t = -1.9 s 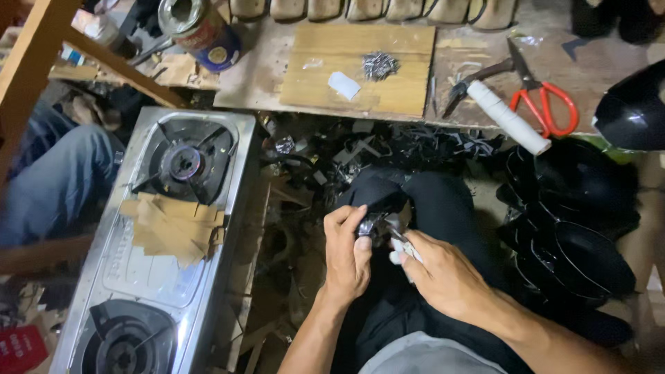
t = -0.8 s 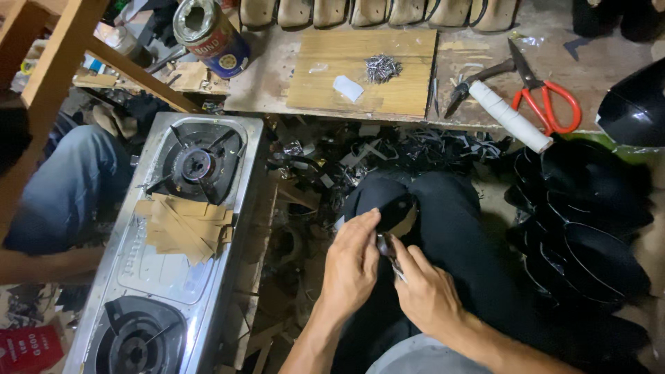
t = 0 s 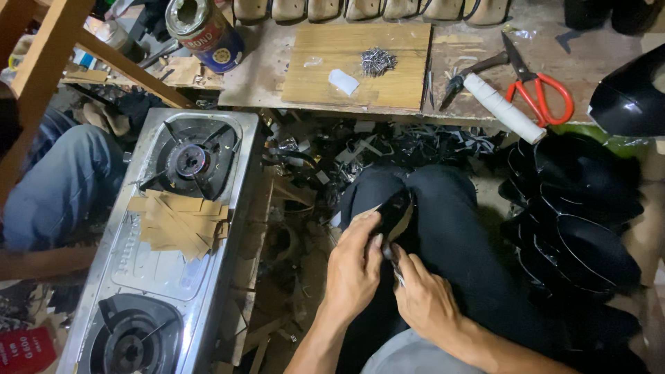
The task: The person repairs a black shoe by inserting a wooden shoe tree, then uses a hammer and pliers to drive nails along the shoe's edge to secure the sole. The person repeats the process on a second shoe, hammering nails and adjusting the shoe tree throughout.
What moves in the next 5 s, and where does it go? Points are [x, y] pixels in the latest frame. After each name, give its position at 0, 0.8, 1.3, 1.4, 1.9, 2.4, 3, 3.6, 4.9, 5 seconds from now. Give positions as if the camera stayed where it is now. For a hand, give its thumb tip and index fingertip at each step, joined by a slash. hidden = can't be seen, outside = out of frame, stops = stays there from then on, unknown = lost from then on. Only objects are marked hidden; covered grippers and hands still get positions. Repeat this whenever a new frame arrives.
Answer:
black shoe on a wooden last: [389, 220] [430, 199] [441, 204] [441, 206] [439, 212] [439, 216] [447, 221] [455, 220] [460, 221] [461, 222]
pliers with white-wrapped handles: [395, 265] [469, 303] [493, 309] stops
hammer with white-wrapped handle: [492, 100] [492, 100] [492, 100] [504, 101] [521, 207] [478, 266] [464, 260] [460, 264] [485, 237] [506, 250]
left hand: [376, 240]/[376, 217] [383, 198]/[393, 189] [414, 233]/[408, 201] [414, 235]/[410, 206] [414, 242]/[401, 206] [415, 246]/[394, 211] [423, 251]/[404, 217] [426, 252]/[410, 216] [437, 250]/[417, 214] [439, 253]/[419, 216]
right hand: [398, 279]/[396, 245] [481, 297]/[468, 273] [501, 138]/[507, 117] [507, 124]/[514, 101] [494, 212]/[493, 215] [448, 268]/[448, 251] [441, 263]/[441, 237] [447, 272]/[445, 242] [479, 256]/[484, 243] [479, 256]/[484, 243]

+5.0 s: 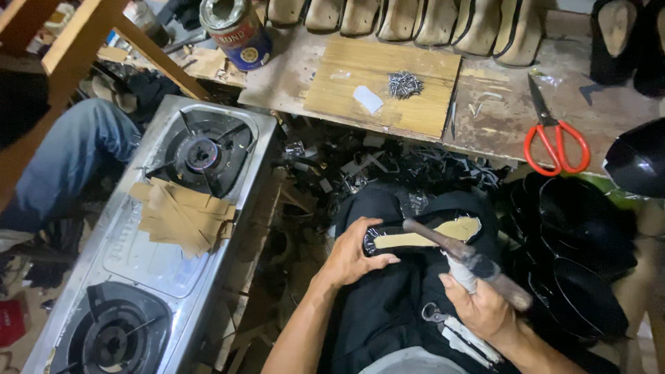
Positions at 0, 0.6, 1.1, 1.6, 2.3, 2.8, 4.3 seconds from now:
black shoe on a wooden last: [422, 235] [443, 235] [447, 245] [441, 232] [388, 217] [402, 218] [448, 247]
pliers with white-wrapped handles: [459, 335] [459, 335] [459, 335] [459, 335] [459, 335] [448, 330] [515, 276]
hammer with white-wrapped handle: [462, 270] [500, 257] [518, 256] [551, 232] [534, 133] stops
left hand: [394, 265]/[380, 223] [410, 237]/[420, 209] [409, 247]/[421, 218] [419, 273]/[408, 215] [354, 198]/[411, 209] [368, 199]/[419, 206] [395, 270]/[415, 223]
right hand: [436, 274]/[444, 261] [495, 258]/[494, 265] [503, 270]/[512, 277] [529, 245]/[542, 238] [467, 236]/[474, 207] [454, 347]/[457, 309] [505, 284]/[503, 286]

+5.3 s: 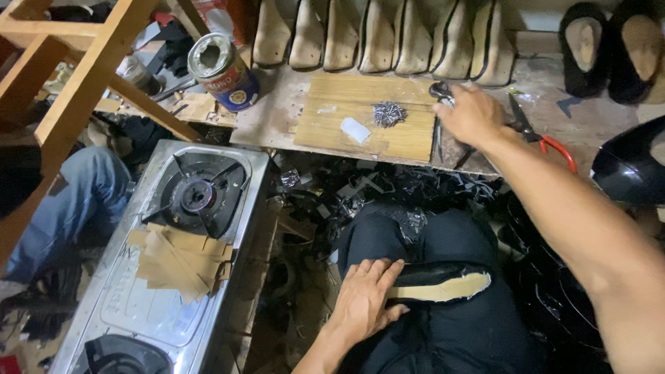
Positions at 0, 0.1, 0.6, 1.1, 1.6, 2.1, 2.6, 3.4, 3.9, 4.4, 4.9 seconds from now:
black shoe on a wooden last: [436, 283] [442, 279] [422, 261] [422, 261] [422, 261] [422, 261] [421, 270] [433, 259] [432, 260] [444, 257] [443, 252]
hammer with white-wrapped handle: [488, 154] [488, 154] [488, 154] [488, 154] [488, 154] [488, 154] [488, 154] [488, 154] [488, 154] [518, 150] [532, 292]
tan cardboard strip: hidden hidden hidden [164, 230] [167, 203] [194, 167] [431, 239] [438, 266] [439, 264] [446, 259] [450, 252]
left hand: [403, 312]/[402, 261] [412, 311]/[406, 265] [197, 242]/[180, 241] [185, 261]/[178, 269] [181, 223]/[163, 231] [201, 182]/[188, 180] [375, 303]/[372, 259] [386, 248]/[392, 236] [402, 260]/[394, 239] [407, 260]/[396, 242] [407, 253]/[397, 236]
right hand: [435, 106]/[450, 85] [442, 105]/[454, 83] [498, 220]/[493, 205] [483, 239]/[481, 223] [438, 225]/[431, 209] [447, 231]/[443, 213] [476, 242]/[468, 232] [478, 264]/[473, 259] [475, 263]/[472, 258] [517, 171]/[521, 142] [495, 271]/[498, 236]

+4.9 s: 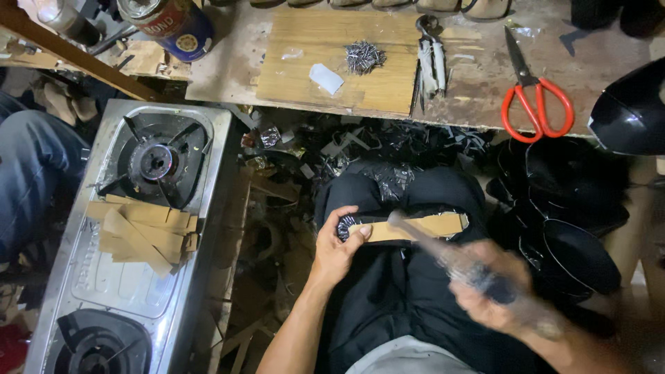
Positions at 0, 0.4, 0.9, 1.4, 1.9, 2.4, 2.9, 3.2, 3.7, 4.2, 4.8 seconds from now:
black shoe on a wooden last: [403, 228] [405, 230] [402, 230] [402, 225] [401, 231] [398, 216] [549, 79] outside outside outside outside
hammer with white-wrapped handle: [480, 278] [499, 261] [496, 255] [430, 261] [470, 154] [480, 112] [516, 46] stops
tan cardboard strip: [412, 226] [411, 230] [407, 230] [411, 225] [406, 233] [398, 210] hidden hidden hidden hidden hidden
wooden shoe last with insole: [486, 8] [486, 8] [486, 8] [486, 8] [486, 8] [486, 8] [486, 8] [486, 8] [486, 8] outside [401, 141]
left hand: [367, 229]/[359, 211] [369, 229]/[360, 211] [367, 228]/[359, 211] [324, 214]/[355, 210] [362, 237]/[358, 218] [338, 224]/[350, 215] [422, 199]/[437, 197] [416, 205]/[417, 199] [414, 167]/[413, 167] [412, 169]/[412, 168] [384, 136]/[396, 129]
right hand: [450, 250]/[456, 215] [492, 275]/[506, 253] [485, 276]/[496, 254] [418, 277]/[420, 257] [463, 173]/[474, 136] [488, 147]/[499, 117] [538, 141]/[544, 113] outside outside outside [454, 182]/[439, 121]

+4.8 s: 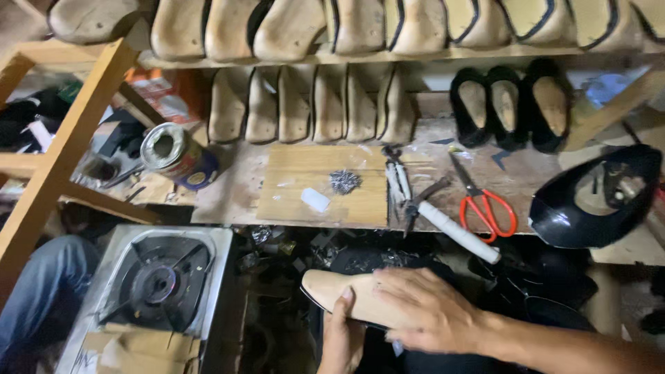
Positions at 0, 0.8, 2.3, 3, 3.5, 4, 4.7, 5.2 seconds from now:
wooden shoe last with insole: [359, 296] [136, 268] [379, 279] [387, 308] [381, 295] [385, 294] [378, 286] [378, 286]
glossy black shoe upper: hidden outside outside outside outside [178, 244] [400, 319] [416, 366]
left hand: [346, 291]/[357, 276] [338, 271]/[335, 261] [253, 278]/[239, 264] outside outside [241, 299]/[233, 283] outside outside
right hand: [397, 332]/[379, 290] [131, 248]/[114, 246] [402, 284]/[396, 258] [415, 334]/[383, 280] [412, 319]/[387, 274] [406, 296]/[397, 261] [464, 306]/[464, 293] [531, 346]/[547, 316]

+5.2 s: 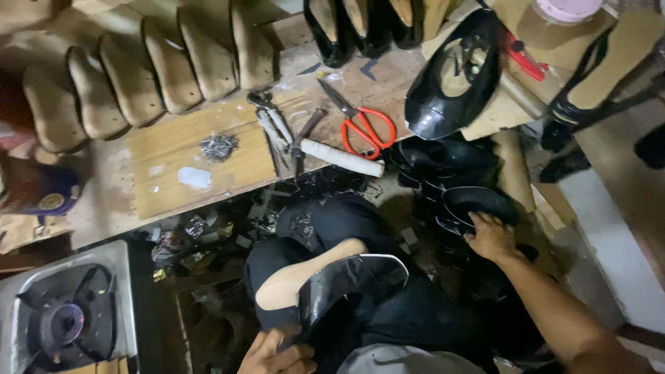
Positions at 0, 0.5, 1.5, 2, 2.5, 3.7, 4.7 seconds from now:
glossy black shoe upper: [351, 295] [313, 271] stops
glossy black shoe upper: [480, 212] [462, 204] outside hidden hidden outside outside
glossy black shoe upper: [455, 75] [455, 75] [455, 75] [455, 75] [454, 56] outside outside
left hand: [305, 372]/[308, 366] [309, 342]/[305, 340] outside unknown
right hand: [460, 232]/[468, 201] [450, 187]/[450, 176] [358, 197]/[342, 172] [381, 215]/[369, 191] [454, 106]/[443, 73] [76, 171]/[56, 150] outside

